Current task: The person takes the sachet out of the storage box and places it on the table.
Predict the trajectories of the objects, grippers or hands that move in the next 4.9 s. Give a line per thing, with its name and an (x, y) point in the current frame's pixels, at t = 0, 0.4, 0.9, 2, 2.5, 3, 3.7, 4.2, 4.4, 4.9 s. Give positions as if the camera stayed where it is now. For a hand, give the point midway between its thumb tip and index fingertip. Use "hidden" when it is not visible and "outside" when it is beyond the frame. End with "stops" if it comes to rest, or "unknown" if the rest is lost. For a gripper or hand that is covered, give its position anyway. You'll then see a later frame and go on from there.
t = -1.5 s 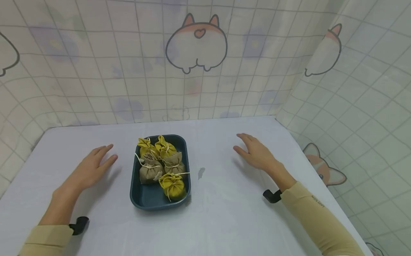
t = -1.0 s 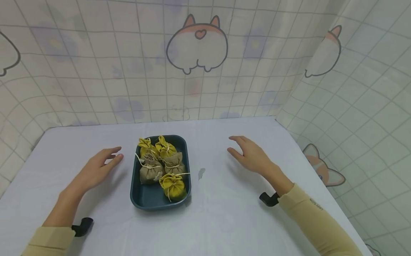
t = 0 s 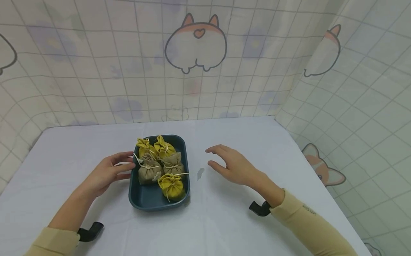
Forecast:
yellow drawstring sachet: (172, 188) (172, 188) (172, 188) (169, 188) (169, 189) (170, 188) (180, 175) (197, 160) (204, 154) (216, 144)
right hand: (207, 157) (198, 166) (186, 175) (169, 181) (168, 182) (168, 179) (181, 164) (198, 150) (205, 145) (218, 136)

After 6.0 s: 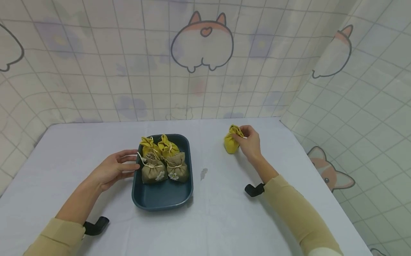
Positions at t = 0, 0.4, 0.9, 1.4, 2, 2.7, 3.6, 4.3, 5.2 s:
tan drawstring sachet: (177, 168) (177, 168) (177, 168) (177, 168) (177, 168) (177, 168) (176, 170) (175, 169) (180, 160)
right hand: (234, 132) (234, 130) (226, 129) (208, 139) (191, 151) (182, 157) (177, 159) (177, 156) (183, 146)

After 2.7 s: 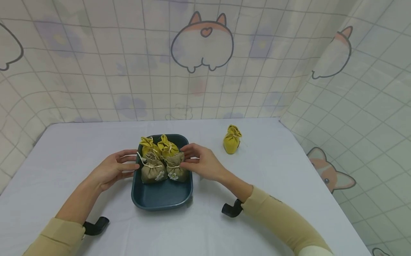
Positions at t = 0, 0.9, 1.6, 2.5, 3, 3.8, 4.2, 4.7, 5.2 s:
tan drawstring sachet: (177, 168) (176, 170) (175, 169) (180, 160) (190, 154) (212, 149) (219, 147) (224, 148) (224, 150)
right hand: (182, 157) (176, 159) (177, 156) (183, 146) (194, 140) (216, 136) (223, 134) (229, 135) (230, 137)

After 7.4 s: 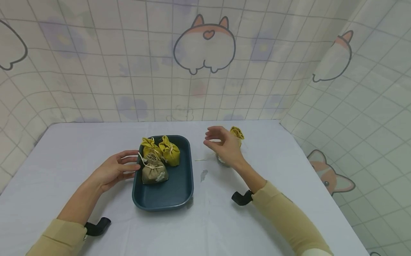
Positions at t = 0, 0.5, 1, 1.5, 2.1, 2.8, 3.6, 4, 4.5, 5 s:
yellow drawstring sachet: (170, 152) (170, 152) (170, 152) (170, 152) (169, 151) (171, 152) (176, 146) (184, 144) (201, 144) (219, 147)
right hand: (205, 136) (190, 141) (177, 146) (170, 147) (168, 145) (172, 142) (179, 136) (187, 133) (204, 133) (224, 136)

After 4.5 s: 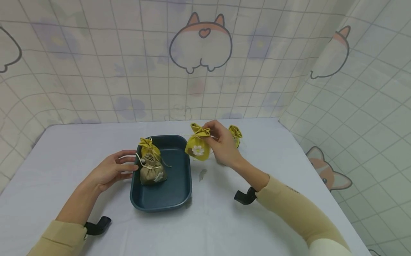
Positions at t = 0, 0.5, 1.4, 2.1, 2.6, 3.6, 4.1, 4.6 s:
yellow drawstring sachet: (198, 144) (217, 147) (242, 153) stops
right hand: (202, 133) (222, 135) (246, 141) (244, 143) (243, 140) (236, 131) (215, 133) (190, 145)

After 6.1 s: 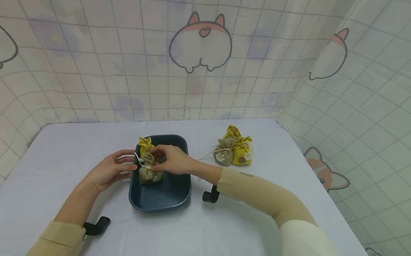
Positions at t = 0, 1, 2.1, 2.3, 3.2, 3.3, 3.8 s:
tan drawstring sachet: (151, 171) (151, 170) (163, 161) (166, 160) (200, 158) (205, 158) (220, 158)
right hand: (152, 160) (151, 159) (165, 149) (169, 148) (204, 149) (208, 149) (225, 149)

